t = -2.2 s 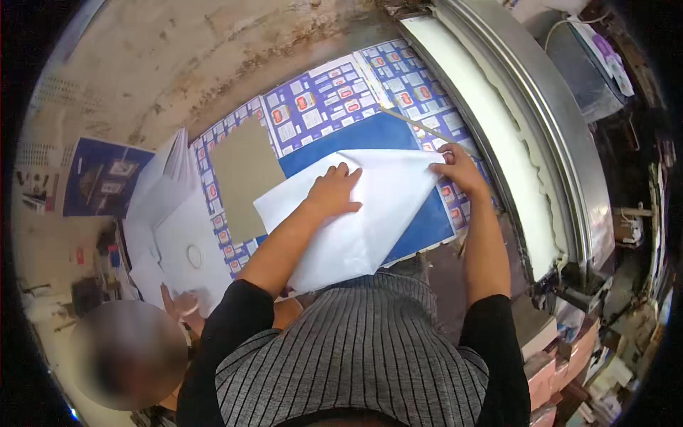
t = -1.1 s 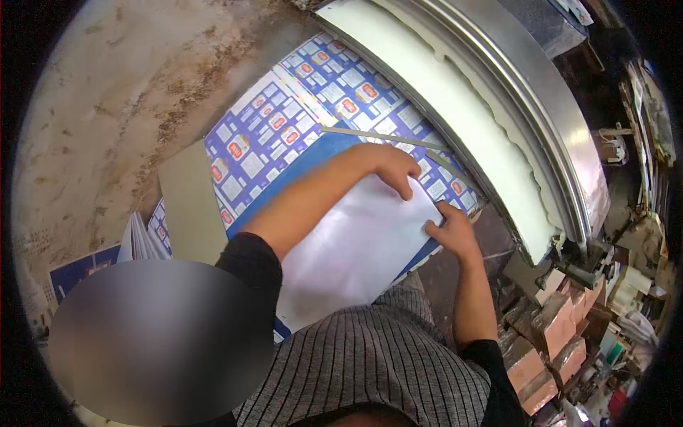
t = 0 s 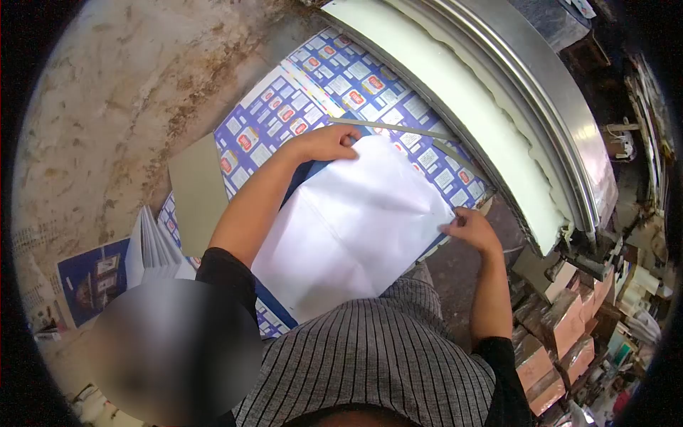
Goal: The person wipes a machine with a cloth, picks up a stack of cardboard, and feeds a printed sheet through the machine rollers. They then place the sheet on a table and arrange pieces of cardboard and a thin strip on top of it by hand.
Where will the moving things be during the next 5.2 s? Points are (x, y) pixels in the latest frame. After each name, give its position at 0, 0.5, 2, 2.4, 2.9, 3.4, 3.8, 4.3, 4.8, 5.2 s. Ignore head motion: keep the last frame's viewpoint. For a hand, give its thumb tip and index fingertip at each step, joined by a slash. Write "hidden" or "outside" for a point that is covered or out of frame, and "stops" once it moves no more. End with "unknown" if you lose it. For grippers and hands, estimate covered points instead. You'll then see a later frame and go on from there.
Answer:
grey-brown cardboard sheet: (210, 254) (210, 254) (210, 254) (210, 254) (218, 255) (228, 245) hidden hidden hidden hidden
left hand: (350, 154)/(358, 147) (353, 161)/(353, 154) (346, 140)/(333, 126) (345, 128)/(337, 120) (195, 213)/(166, 220) (195, 217)/(179, 218) (219, 219)/(204, 210) (288, 226)/(275, 209) (276, 217)/(267, 204) (241, 259)/(231, 250)
right hand: (446, 227)/(449, 219) (444, 223)/(446, 219) (440, 215)/(459, 197) (433, 215)/(421, 202) (414, 221)/(419, 201) (409, 225)/(415, 207) (367, 259)/(361, 241) (326, 248)/(313, 229) (315, 238)/(297, 201) (305, 224)/(289, 185)

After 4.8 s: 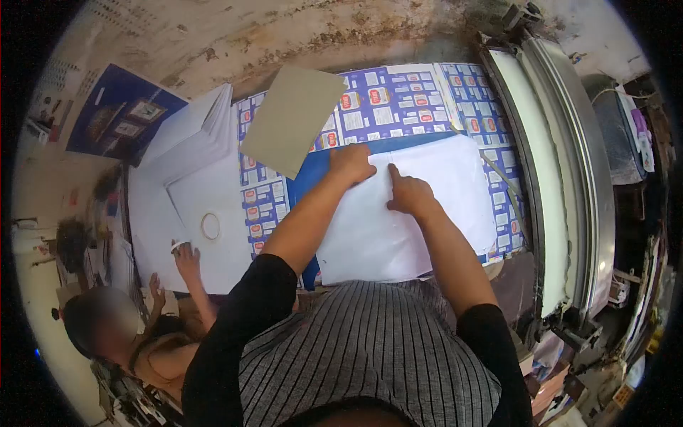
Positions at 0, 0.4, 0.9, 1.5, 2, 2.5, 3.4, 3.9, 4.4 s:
thin cardboard strip: (491, 163) (491, 163) (481, 151) (478, 150) (407, 218) (403, 214) stops
left hand: (371, 168)/(365, 154) (306, 184)/(297, 173) (374, 249)/(361, 240) (408, 270)/(404, 261) (412, 265)/(405, 254) (416, 265)/(406, 242) stops
right hand: (392, 205)/(394, 168) (389, 189)/(394, 152) (453, 122)/(455, 119) (477, 68)/(475, 52) (387, 160)/(385, 151) (384, 155)/(383, 147) (388, 155)/(386, 148) stops

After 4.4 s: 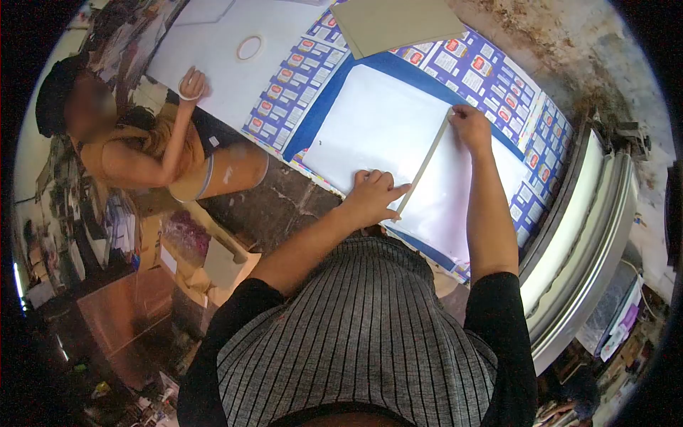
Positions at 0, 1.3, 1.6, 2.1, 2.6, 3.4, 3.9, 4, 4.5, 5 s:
left hand: (395, 216)/(408, 186) (397, 214)/(410, 183) (394, 215)/(408, 184) (396, 216)/(413, 181) (395, 215)/(410, 182) (393, 211)/(417, 166) (391, 210)/(417, 168) (391, 210)/(418, 168) (390, 209)/(416, 167) (388, 28)/(371, 5)
right hand: (450, 114)/(454, 105) (413, 198)/(424, 162) (413, 198)/(424, 163) (437, 152)/(445, 128) (436, 147)/(446, 125) (408, 205)/(424, 165) (415, 197)/(426, 162) (424, 179)/(432, 149) (439, 147)/(447, 120) (441, 134)/(447, 119)

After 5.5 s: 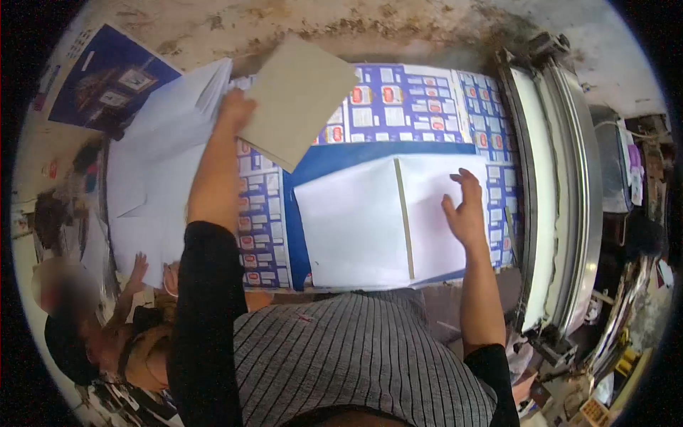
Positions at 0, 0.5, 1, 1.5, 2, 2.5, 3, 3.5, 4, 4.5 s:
grey-brown cardboard sheet: (296, 101) (376, 146) (452, 207) (455, 210) (448, 214) (446, 213) (447, 213) (444, 209) (449, 215) (449, 217)
left hand: (256, 99)/(243, 92) (316, 185)/(319, 184) (416, 241)/(414, 237) (421, 252)/(410, 212) (414, 263)/(407, 211) stops
right hand: (446, 196)/(453, 173) (473, 196)/(471, 173) (495, 226)/(489, 214) (491, 223)/(490, 209) (486, 226)/(485, 211) (484, 227)/(482, 213) (484, 227)/(482, 214) (485, 227)/(483, 213) (487, 226)/(487, 211) (484, 230)/(485, 213)

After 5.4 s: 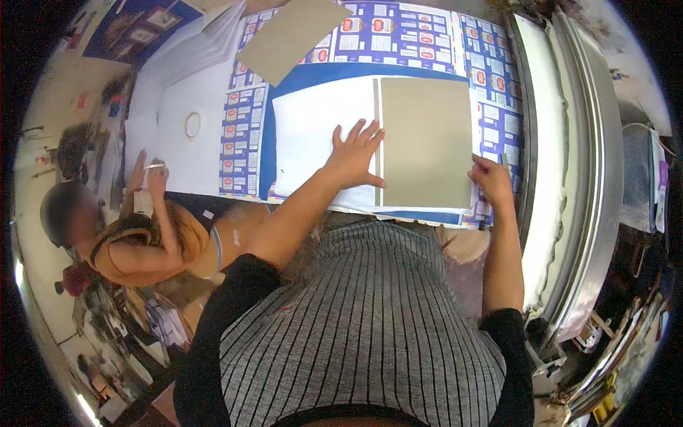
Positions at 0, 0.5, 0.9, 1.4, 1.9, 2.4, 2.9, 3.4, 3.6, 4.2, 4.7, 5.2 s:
right hand: (471, 171)/(474, 155) (470, 172)/(473, 155) (470, 172)/(474, 155) (471, 172)/(474, 154) (471, 170)/(476, 148) (389, 106)/(399, 83) (394, 82)/(398, 72) (407, 80)/(411, 74) (439, 84)/(442, 77) (445, 81)/(440, 68) (387, 99)/(382, 84) (401, 99)/(399, 82)

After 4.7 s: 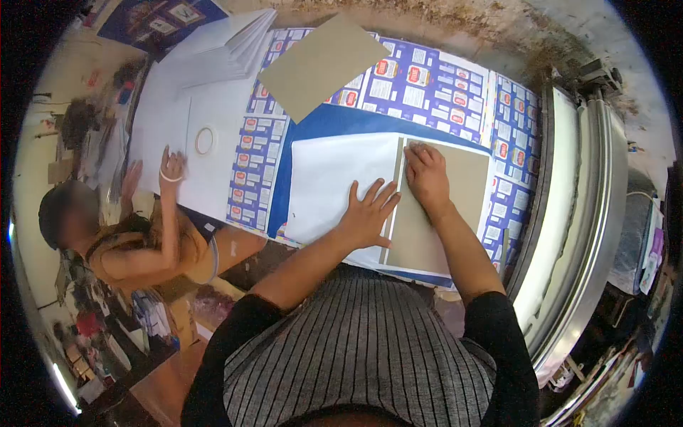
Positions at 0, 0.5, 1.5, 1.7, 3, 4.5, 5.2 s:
large white paper sheet: (387, 200) (387, 200) (387, 200) (387, 200) (388, 198) (389, 176) (388, 178)
grey-brown cardboard sheet: (437, 208) (437, 208) (437, 208) (437, 208) (438, 205) (444, 186) (444, 186)
left hand: (389, 245)/(395, 193) (388, 244)/(396, 192) (387, 244)/(397, 190) (388, 245)/(397, 192) (376, 140)/(375, 129) (289, 171)/(276, 171) (299, 200)/(291, 213)
right hand: (409, 162)/(407, 146) (423, 167)/(425, 150) (475, 191)/(488, 178) (440, 182)/(448, 163) (439, 151)/(439, 138) (361, 205)/(368, 175) (350, 210)/(365, 175)

